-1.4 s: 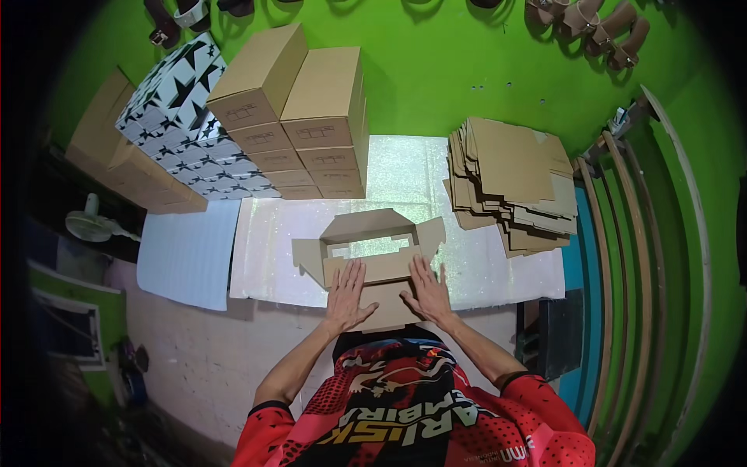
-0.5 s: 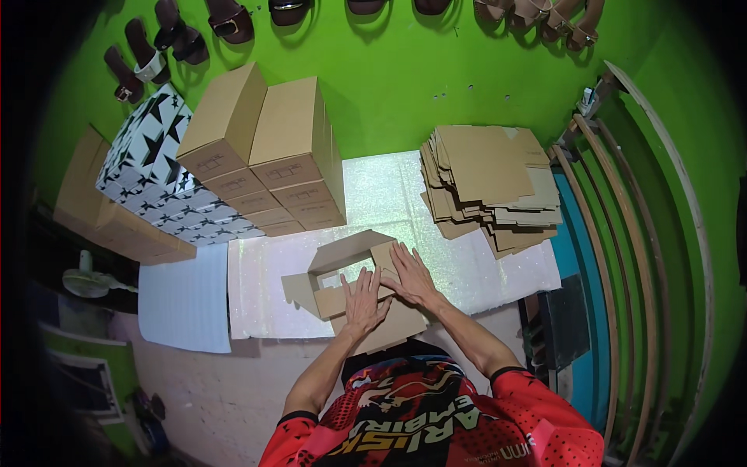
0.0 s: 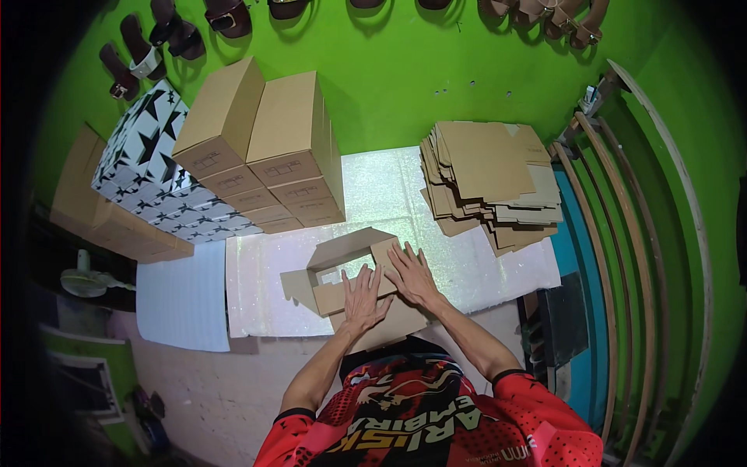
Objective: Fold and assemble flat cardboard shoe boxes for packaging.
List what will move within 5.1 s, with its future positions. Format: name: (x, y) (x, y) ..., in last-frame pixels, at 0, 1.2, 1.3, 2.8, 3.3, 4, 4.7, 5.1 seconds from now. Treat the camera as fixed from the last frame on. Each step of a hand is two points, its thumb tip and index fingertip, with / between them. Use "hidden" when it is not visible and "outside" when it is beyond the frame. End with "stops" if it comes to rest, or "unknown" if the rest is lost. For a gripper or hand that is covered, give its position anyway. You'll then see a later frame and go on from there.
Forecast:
left hand: (391, 296)/(377, 265) (381, 301)/(372, 264) (379, 302)/(370, 265) (356, 302)/(328, 271) (359, 303)/(329, 271) (357, 305)/(342, 278) (372, 304)/(361, 273) (371, 307)/(360, 272)
right hand: (385, 277)/(391, 249) (384, 304)/(386, 266) (382, 305)/(385, 266) (351, 308)/(343, 278) (352, 308)/(341, 277) (363, 304)/(356, 283) (377, 282)/(383, 255) (385, 268)/(391, 240)

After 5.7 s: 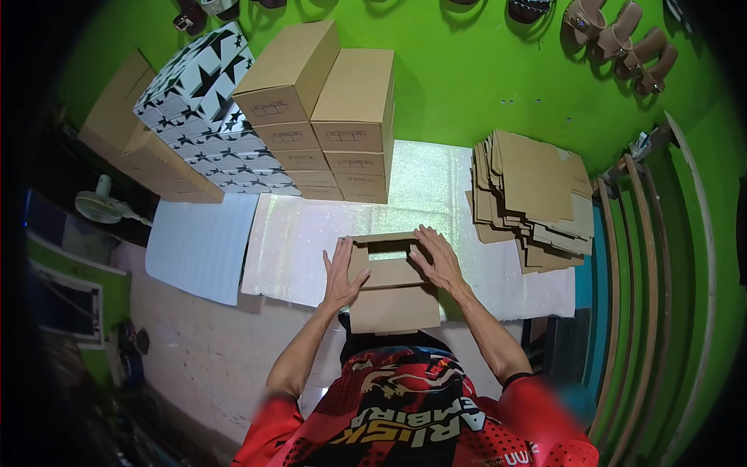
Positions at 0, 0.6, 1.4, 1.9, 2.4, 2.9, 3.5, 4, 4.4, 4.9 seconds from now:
brown cardboard shoe box: (390, 271) (387, 268) (387, 266) (389, 268) (387, 270) (387, 269) (388, 254) (390, 261) stops
left hand: (371, 272)/(348, 237) (369, 279)/(363, 255) (389, 285)/(384, 258) (376, 291)/(365, 231) unknown
right hand: (412, 254)/(418, 230) (393, 257)/(399, 230) (386, 250)/(400, 227) (386, 286)/(387, 233) (386, 294)/(384, 238) (385, 290)/(382, 238) (387, 286)/(382, 254) (384, 282)/(390, 254) (387, 271)/(393, 248) (416, 265)/(432, 237)

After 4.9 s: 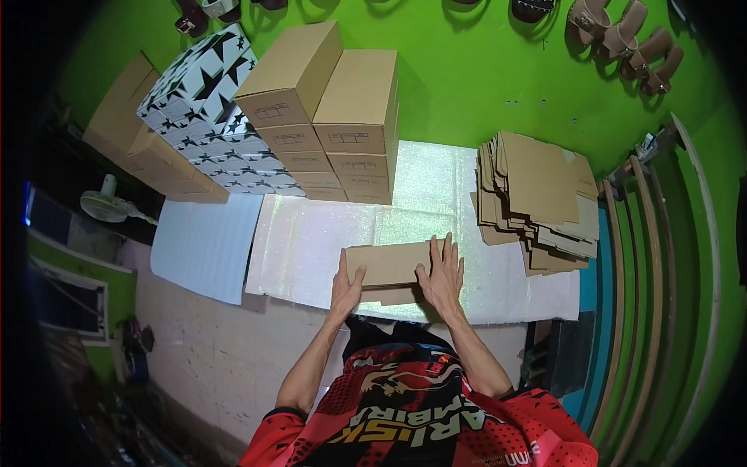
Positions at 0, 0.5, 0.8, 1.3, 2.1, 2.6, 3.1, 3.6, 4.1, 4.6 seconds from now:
brown cardboard shoe box: (394, 266) (394, 266) (399, 268) (396, 254) (395, 262) (394, 259) (396, 247) (395, 272) stops
left hand: (365, 269)/(343, 252) (362, 279)/(348, 258) (369, 291)/(368, 261) (372, 295)/(380, 282) (370, 293)/(357, 266) (362, 278)/(342, 253) (346, 241)/(338, 222) (331, 255)/(347, 261) (385, 308)/(379, 269) (382, 303)/(379, 270)
right hand: (418, 267)/(434, 238) (414, 283)/(426, 250) (417, 290)/(419, 262) (419, 294)/(412, 284) (411, 295)/(415, 271) (420, 276)/(438, 250) (440, 240)/(448, 221) (452, 253)/(445, 250) (404, 308)/(404, 272) (406, 303)/(407, 271)

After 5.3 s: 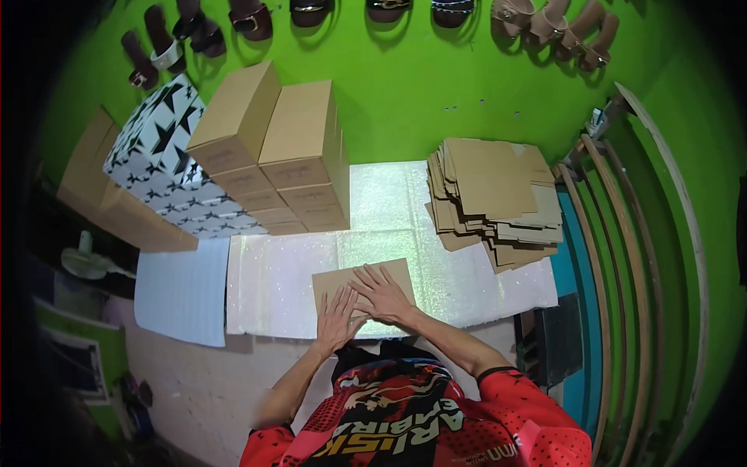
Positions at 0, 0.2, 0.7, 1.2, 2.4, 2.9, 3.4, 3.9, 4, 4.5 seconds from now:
brown cardboard shoe box: (363, 288) (358, 290) (361, 296) (363, 281) (407, 222) (294, 98) (289, 99) (295, 97) (287, 105) (287, 105)
left hand: (366, 320)/(356, 292) (365, 320)/(362, 293) (345, 298)/(345, 276) (374, 327)/(369, 301) (401, 293)/(398, 265) (289, 160)/(280, 123) (268, 153)/(264, 117) (270, 152)/(266, 117) (273, 154)/(265, 115) (383, 227)/(396, 194)
right hand: (357, 308)/(353, 280) (363, 299)/(361, 267) (377, 343)/(379, 317) (359, 274)/(362, 248) (409, 291)/(405, 271) (300, 155)/(299, 122) (311, 140)/(296, 111) (303, 148)/(298, 109) (292, 149)/(298, 106) (397, 192)/(416, 167)

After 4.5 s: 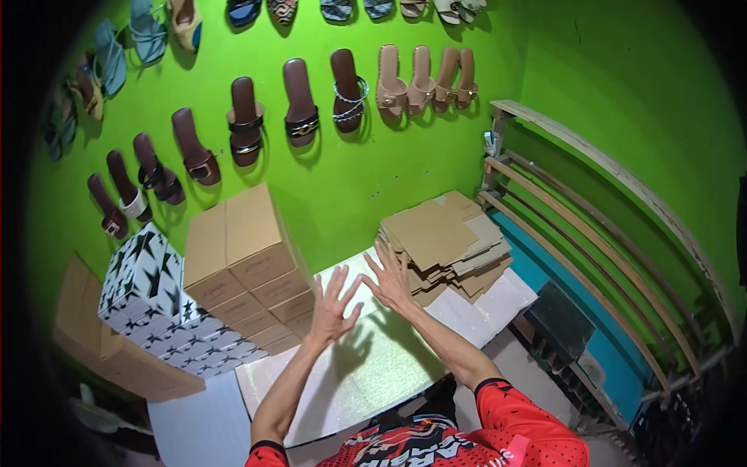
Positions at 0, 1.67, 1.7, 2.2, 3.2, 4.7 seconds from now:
brown cardboard shoe box blank: (433, 230) (397, 329) (395, 340) (376, 385) (375, 389) (365, 394)
left hand: (363, 306)/(361, 277) (378, 388)/(362, 381) (375, 399)/(359, 391) (371, 410)/(354, 395) unknown
right hand: (361, 277)/(367, 252) (418, 353)/(425, 331) (416, 367)/(423, 345) (375, 404)/(369, 385) (377, 355)/(397, 342) (378, 365)/(394, 360)

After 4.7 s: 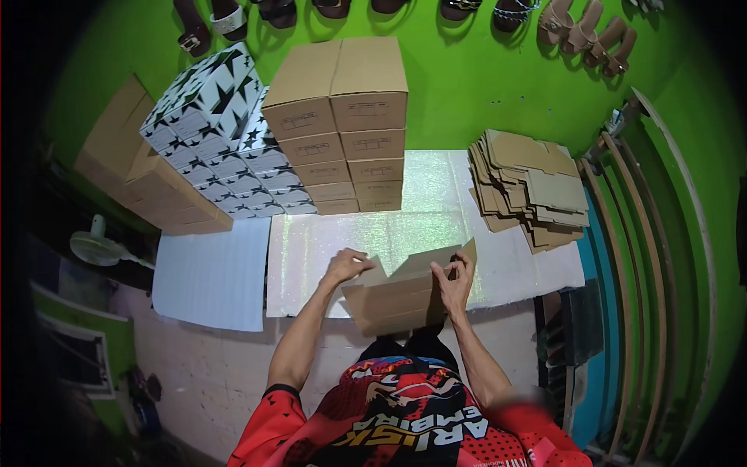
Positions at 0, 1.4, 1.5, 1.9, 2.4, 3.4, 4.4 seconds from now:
brown cardboard shoe box blank: (409, 292) (397, 279) (397, 279) (403, 273) (398, 267) (396, 273) (403, 275)
left hand: (369, 265)/(363, 266) (345, 264)/(336, 250) (349, 261)/(336, 245) (396, 271)/(397, 246) (389, 241)/(383, 220) (357, 254)/(357, 235) (371, 266)/(362, 246)
right hand: (429, 267)/(444, 269) (398, 321)/(385, 308) (396, 325)/(385, 310) (394, 317)/(388, 301) (394, 305)/(391, 291) (413, 271)/(422, 240) (434, 325)/(429, 304)

